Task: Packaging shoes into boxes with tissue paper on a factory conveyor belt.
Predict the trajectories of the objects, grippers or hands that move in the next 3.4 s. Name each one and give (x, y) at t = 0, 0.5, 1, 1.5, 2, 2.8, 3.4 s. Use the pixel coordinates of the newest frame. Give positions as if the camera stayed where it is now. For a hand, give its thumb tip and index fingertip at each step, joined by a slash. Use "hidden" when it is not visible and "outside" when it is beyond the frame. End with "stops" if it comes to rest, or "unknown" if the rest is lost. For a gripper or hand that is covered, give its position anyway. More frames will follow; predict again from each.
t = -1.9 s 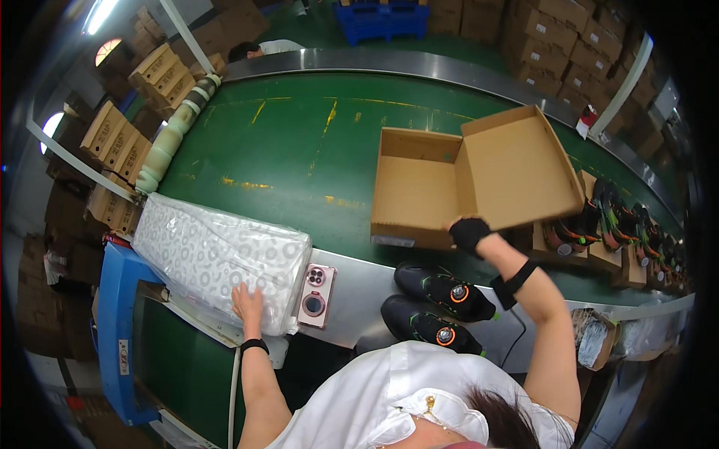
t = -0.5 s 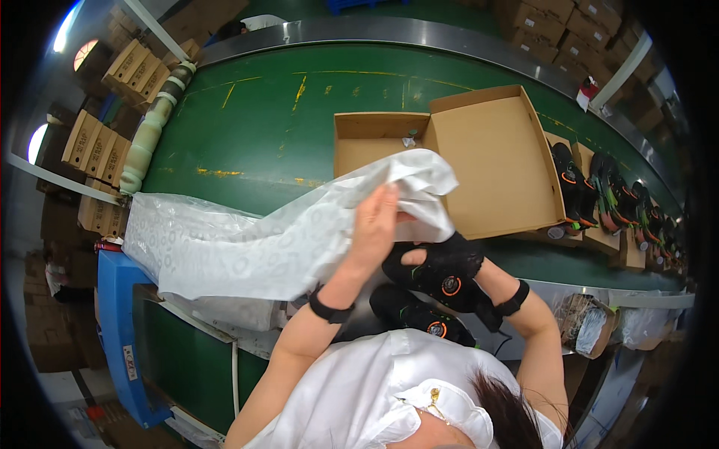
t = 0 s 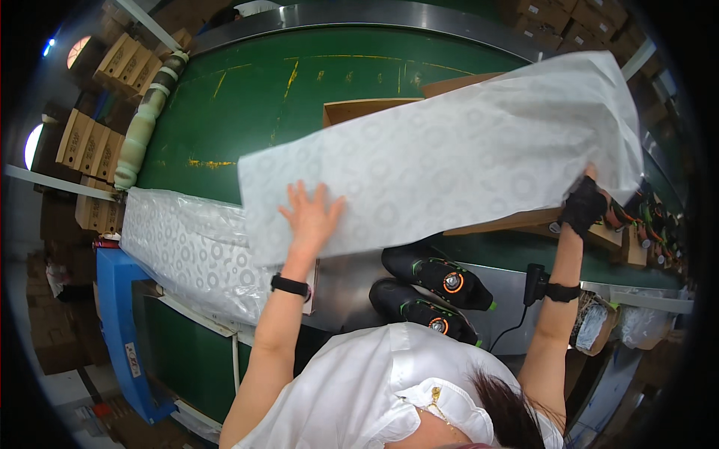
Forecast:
brown cardboard shoe box: (416, 129) (417, 197) (437, 186) (429, 189) (433, 164) (420, 145) (420, 145)
patterned tissue paper sheet: (444, 163) (467, 153) (455, 139) (442, 131) (454, 123) (451, 130) (438, 130)
black and green sneaker: (422, 313) (422, 313) (419, 308) (422, 302) (400, 133) (376, 166) hidden
left hand: (343, 203)/(323, 186) (314, 189)/(308, 207) (351, 204)/(359, 212) (348, 203)/(352, 219) (339, 202)/(350, 222) (374, 203)/(359, 180) (382, 195)/(374, 179)
right hand: (590, 160)/(580, 173) (577, 233)/(595, 226) (455, 332)/(457, 326) (475, 316)/(485, 301) (420, 161)/(425, 168) (374, 205)/(369, 191) (378, 210)/(374, 194)

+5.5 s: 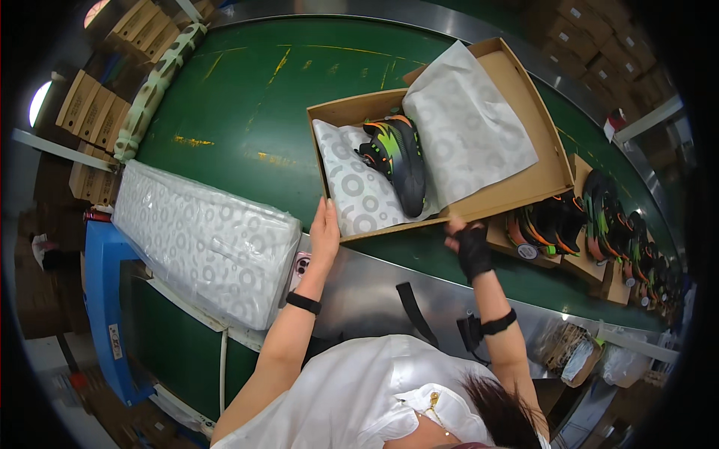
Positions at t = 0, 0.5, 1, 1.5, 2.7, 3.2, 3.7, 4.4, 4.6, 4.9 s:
brown cardboard shoe box: (427, 157) (376, 166) (366, 191) (154, 315) hidden hidden hidden hidden hidden hidden
left hand: (322, 201)/(317, 198) (342, 212)/(340, 210) (284, 229)/(306, 217) (160, 347)/(171, 323) (242, 276)/(260, 267) (274, 265)/(301, 267) (310, 246)/(332, 255) (332, 252)/(356, 261) stops
right hand: (446, 223)/(448, 223) (437, 220)/(430, 199) (444, 265)/(439, 248) (441, 393)/(439, 392) (447, 446)/(442, 441) (438, 443)/(436, 437) (440, 438)/(439, 434) (451, 443)/(447, 441) (446, 432)/(445, 430) (453, 432)/(454, 426)

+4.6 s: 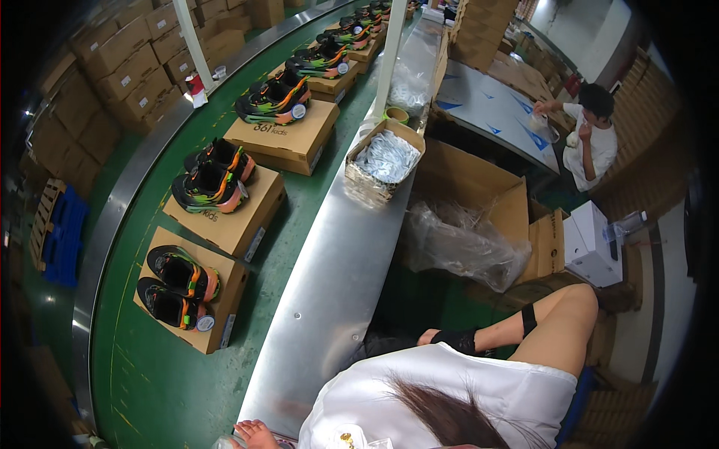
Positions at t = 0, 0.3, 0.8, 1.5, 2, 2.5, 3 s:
pair of black and green sneakers: (178, 287) (178, 287) (178, 287) (178, 287) (178, 287) (196, 309) (309, 297)
brown cardboard shoe box: (192, 292) (192, 292) (192, 292) (192, 292) (192, 292) (192, 292) (204, 277)
left hand: (232, 441)/(235, 428) (234, 442)/(236, 429) (232, 436)/(234, 424) (241, 426)/(246, 416) (244, 418)/(246, 408) (207, 369)/(212, 365) (216, 329)/(197, 325)
right hand: (422, 359)/(424, 355) (420, 357)/(417, 350) (408, 352)/(413, 346) (397, 335)/(396, 330) (334, 310)/(323, 304) (243, 312)/(237, 306) (338, 276)/(330, 279)

